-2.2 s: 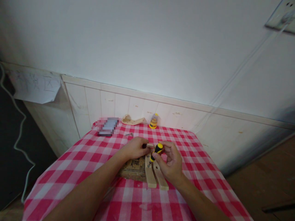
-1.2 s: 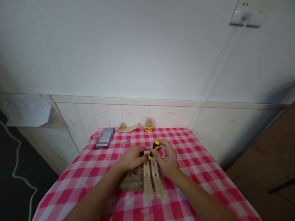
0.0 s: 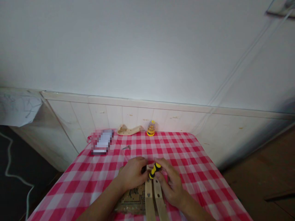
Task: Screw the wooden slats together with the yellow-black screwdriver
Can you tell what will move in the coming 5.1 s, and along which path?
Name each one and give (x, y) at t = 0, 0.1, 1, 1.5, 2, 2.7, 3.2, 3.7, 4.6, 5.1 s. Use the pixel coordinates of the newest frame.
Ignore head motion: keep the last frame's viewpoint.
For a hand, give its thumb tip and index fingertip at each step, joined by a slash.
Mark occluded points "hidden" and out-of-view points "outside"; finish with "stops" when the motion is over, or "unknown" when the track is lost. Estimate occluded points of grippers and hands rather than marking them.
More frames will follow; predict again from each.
yellow-black screwdriver: (154, 171) (154, 171) (154, 171) (155, 169) (154, 170) (153, 170) (158, 173) (155, 172) (160, 185) (158, 185)
left hand: (149, 169)/(149, 169) (149, 169)/(149, 170) (147, 170)/(148, 171) (145, 171)/(145, 172) (146, 171)/(145, 172) (146, 170)/(147, 171) (146, 170)/(144, 172) stops
right hand: (158, 171)/(155, 159) (158, 172)/(152, 160) (155, 171)/(155, 160) (155, 170)/(157, 159) (154, 170)/(155, 160) (156, 171)/(152, 160) (161, 176)/(159, 164) (157, 174)/(157, 165) (162, 186)/(165, 175) (161, 186)/(162, 175)

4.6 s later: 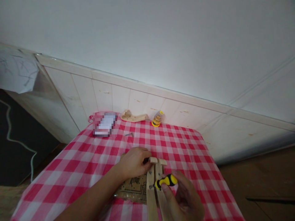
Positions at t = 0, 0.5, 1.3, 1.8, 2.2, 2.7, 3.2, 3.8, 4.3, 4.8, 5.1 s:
yellow-black screwdriver: (165, 182) (165, 184) (166, 183) (167, 168) (166, 165) (166, 164) (163, 169) (163, 170) (174, 182) (168, 184) (166, 185)
right hand: (166, 183)/(172, 173) (167, 185)/(170, 174) (165, 182)/(170, 174) (165, 169)/(170, 159) (165, 166)/(169, 155) (168, 166)/(170, 155) (164, 170)/(163, 161) (163, 170)/(166, 164) (173, 181)/(181, 171) (169, 183)/(174, 174) (167, 184)/(169, 176)

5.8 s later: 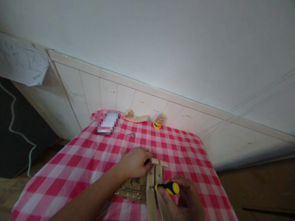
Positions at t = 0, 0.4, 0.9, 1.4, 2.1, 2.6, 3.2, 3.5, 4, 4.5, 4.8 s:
right hand: (164, 184)/(171, 183) (169, 187)/(170, 175) (170, 192)/(169, 176) (168, 190)/(169, 179) unknown

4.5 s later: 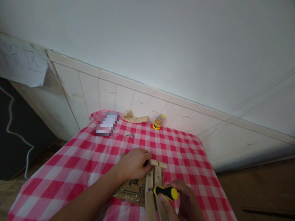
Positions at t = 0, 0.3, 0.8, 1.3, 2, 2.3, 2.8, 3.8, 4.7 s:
yellow-black screwdriver: (164, 191) (163, 192) (164, 191) (165, 192) (166, 192) (166, 192) (167, 192) hidden (165, 170)

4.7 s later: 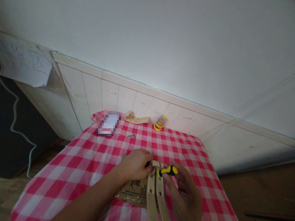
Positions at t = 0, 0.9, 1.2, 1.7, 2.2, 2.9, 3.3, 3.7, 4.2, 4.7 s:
yellow-black screwdriver: (167, 171) (165, 173) (166, 174) (166, 173) (166, 175) (166, 175) (167, 175) (167, 177) stops
right hand: (166, 174)/(169, 163) (165, 176)/(164, 164) (164, 175)/(165, 166) (164, 173)/(167, 167) (166, 176)/(167, 166) (168, 178)/(168, 164) (167, 178)/(168, 167) (166, 178)/(169, 170) (166, 177)/(171, 169) (170, 180)/(170, 169)

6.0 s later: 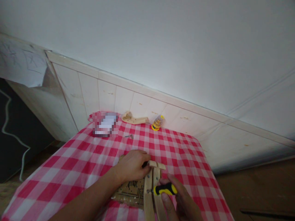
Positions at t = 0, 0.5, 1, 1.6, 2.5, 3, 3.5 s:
right hand: (166, 192)/(167, 176) (163, 193)/(163, 180) (163, 191)/(165, 180) (164, 190)/(166, 180) unknown

